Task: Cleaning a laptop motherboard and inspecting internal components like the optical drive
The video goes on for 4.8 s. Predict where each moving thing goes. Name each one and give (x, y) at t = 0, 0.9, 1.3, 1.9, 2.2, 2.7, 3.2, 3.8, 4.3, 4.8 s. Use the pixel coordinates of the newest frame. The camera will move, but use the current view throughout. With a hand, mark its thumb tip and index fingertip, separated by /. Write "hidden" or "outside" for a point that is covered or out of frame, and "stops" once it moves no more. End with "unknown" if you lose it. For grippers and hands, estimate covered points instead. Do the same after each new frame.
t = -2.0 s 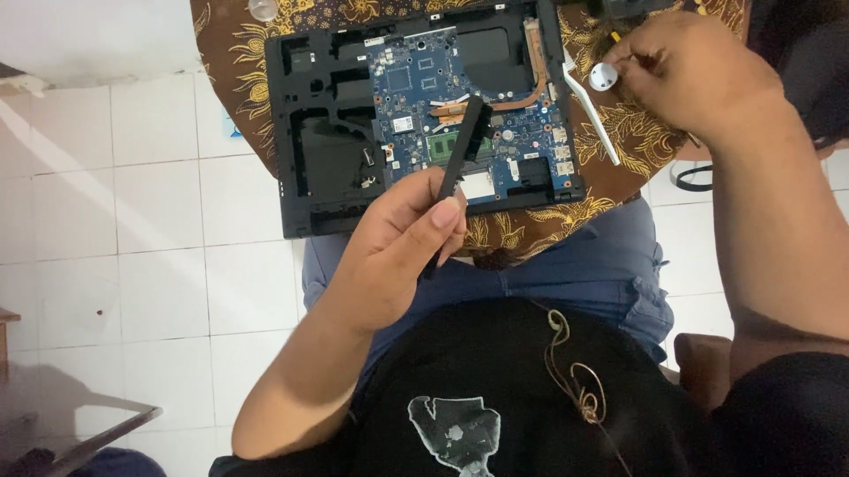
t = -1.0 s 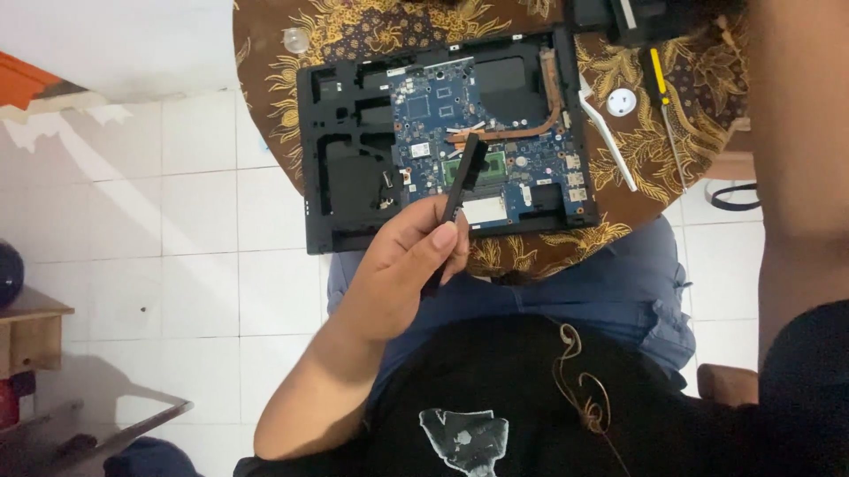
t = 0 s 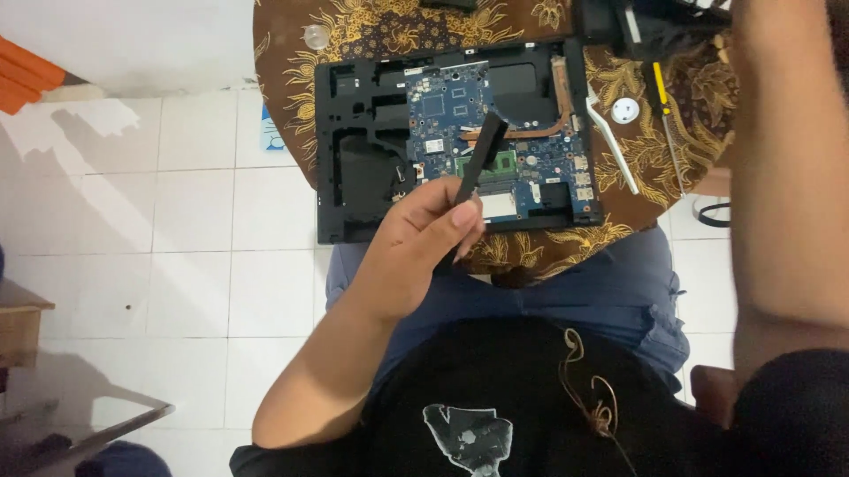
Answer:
black plastic drive bezel: (468, 186) (470, 197) (454, 192) (428, 194) (428, 198) (434, 191) (547, 267) (625, 214) (727, 235) (736, 209)
silver optical drive: hidden (566, 188) (568, 190) (565, 183) (553, 213) (516, 237) (607, 397) (600, 392) (516, 227) (505, 223)
left hand: (469, 206)/(487, 224) (534, 233)/(507, 200) (502, 204)/(483, 189) (478, 220)/(476, 157) (478, 224)/(443, 225) (464, 200)/(446, 205) (581, 321)/(543, 296) (584, 327)/(599, 278) (479, 195)/(489, 163) (474, 193)/(477, 146)

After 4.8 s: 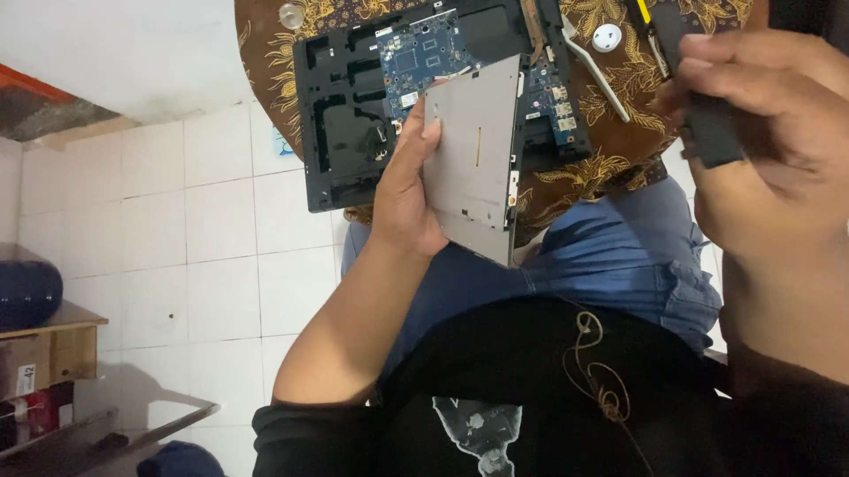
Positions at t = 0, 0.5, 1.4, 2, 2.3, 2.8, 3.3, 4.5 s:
black plastic drive bezel: (698, 86) (693, 106) (604, 125) (587, 124) (588, 122) (571, 127) (575, 134) (593, 154)
silver optical drive: (475, 159) (479, 159) (479, 140) (475, 139) (472, 138) (471, 137) (472, 139) (471, 149)
left hand: (434, 126)/(440, 86) (433, 127)/(441, 92) (416, 121)/(406, 89) (414, 123)/(382, 84) (412, 122)/(381, 82) (411, 124)/(378, 84) (411, 128)/(375, 80) (410, 133)/(374, 76)
right hand: (687, 95)/(687, 78) (687, 133)/(695, 103) (598, 162)/(616, 67) (580, 145)/(587, 95) (580, 143)/(593, 91) (560, 166)/(585, 89) (565, 183)/(596, 71) (576, 209)/(633, 74)

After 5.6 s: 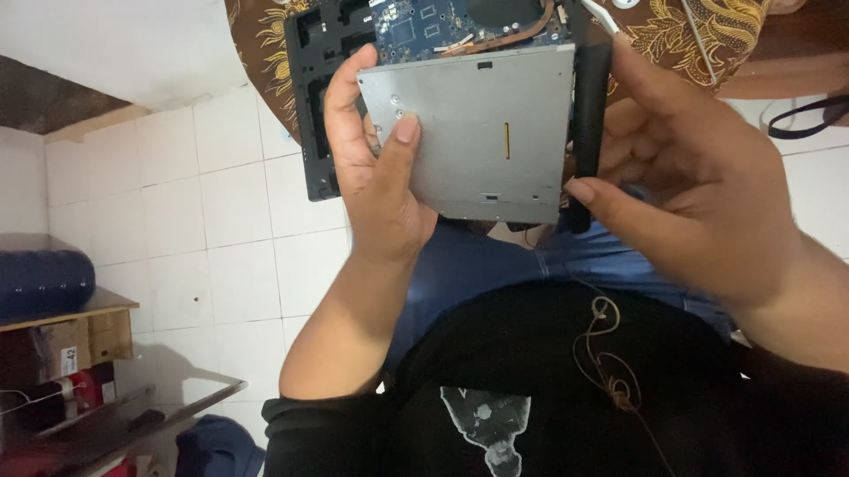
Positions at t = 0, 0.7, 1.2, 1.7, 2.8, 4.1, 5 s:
black plastic drive bezel: (586, 135) (600, 122) (593, 129) (590, 115) (586, 125) (653, 142) (638, 281)
silver optical drive: (475, 135) (484, 136) (481, 139) (468, 135) (472, 137) (539, 167) (570, 139)
left hand: (407, 119)/(367, 57) (412, 115)/(380, 58) (412, 123)/(373, 66) (397, 112)/(360, 58) (399, 115)/(361, 63) (469, 206)/(409, 150) (423, 200)/(440, 63)
right hand: (577, 196)/(612, 43) (591, 186)/(612, 28) (583, 188)/(600, 40) (578, 223)/(603, 32) (584, 218)/(603, 35) (615, 174)/(580, 92) (617, 207)/(645, 163)

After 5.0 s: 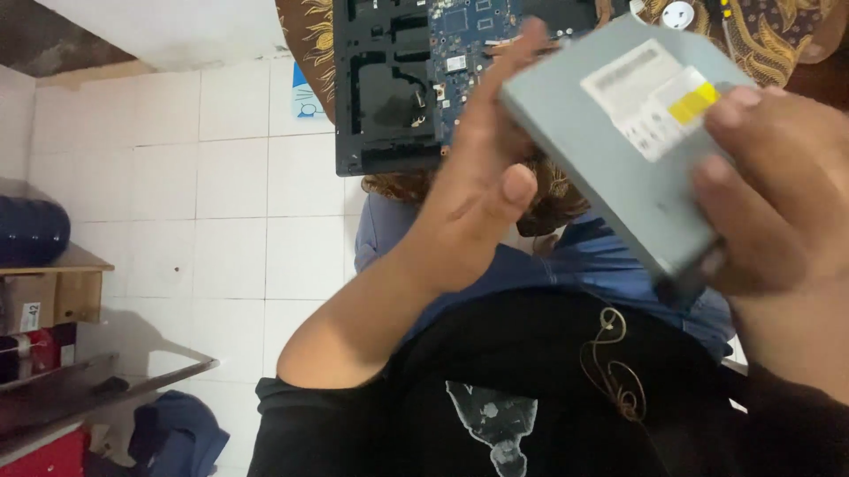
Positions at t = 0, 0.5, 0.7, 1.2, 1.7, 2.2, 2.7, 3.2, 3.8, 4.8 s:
black plastic drive bezel: (687, 282) (612, 217) (607, 222) (627, 219) (611, 245) (615, 217) (667, 185) (668, 197) (636, 256) (658, 238)
silver optical drive: (637, 139) (562, 135) (559, 133) (571, 138) (580, 139) (568, 123) (577, 126) (588, 132) (601, 152) (647, 116)
left hand: (514, 170)/(532, 45) (518, 135)/(493, 63) (517, 141)/(490, 64) (521, 146)/(502, 71) (527, 155)/(502, 71) (520, 158)/(468, 65) (532, 167)/(467, 81) (543, 175)/(479, 83) (537, 183)/(515, 59) (597, 271)/(598, 152)
right hand: (671, 211)/(714, 168) (604, 168)/(579, 165) (602, 166)/(574, 165) (603, 200)/(606, 212) (627, 227)/(625, 231) (641, 193)/(631, 208) (620, 243)/(610, 239) (631, 244)/(612, 242) (612, 298)/(717, 120) (664, 259)/(758, 130)

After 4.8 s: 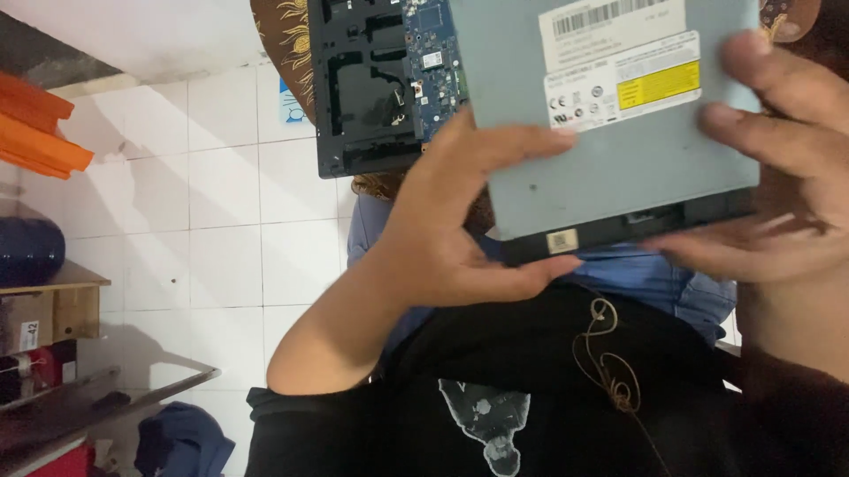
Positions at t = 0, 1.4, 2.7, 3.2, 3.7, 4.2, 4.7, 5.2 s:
black plastic drive bezel: (630, 227) (568, 187) hidden hidden hidden hidden hidden hidden
silver optical drive: (613, 106) (537, 94) hidden hidden hidden hidden hidden hidden
blue laptop motherboard: (438, 60) (438, 60) (438, 60) (438, 60) (438, 60) (438, 60) (488, 56) (489, 59)
left hand: (570, 263)/(561, 144) (577, 202)/(543, 135) (340, 193)/(330, 156) (323, 205)/(314, 177) (349, 145)/(334, 111) (429, 94)/(396, 81) (428, 102)/(401, 88) (433, 103)/(405, 95)
right hand: (643, 247)/(723, 115) (569, 170)/(561, 126) unknown

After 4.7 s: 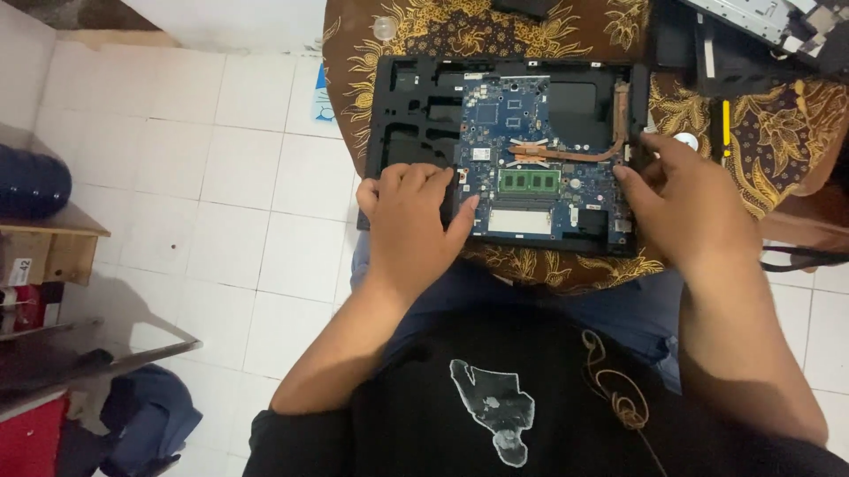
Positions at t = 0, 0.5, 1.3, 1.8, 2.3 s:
blue laptop motherboard: (533, 162) (534, 165) (538, 162) (537, 159) (551, 148)
left hand: (473, 199)/(450, 175) (478, 201)/(452, 180) (503, 250)/(446, 174) (488, 236)/(450, 177) (492, 232)/(462, 165)
right hand: (624, 169)/(646, 137) (615, 177)/(638, 154) (586, 226)/(643, 138) (599, 223)/(642, 141) (603, 221)/(660, 136)

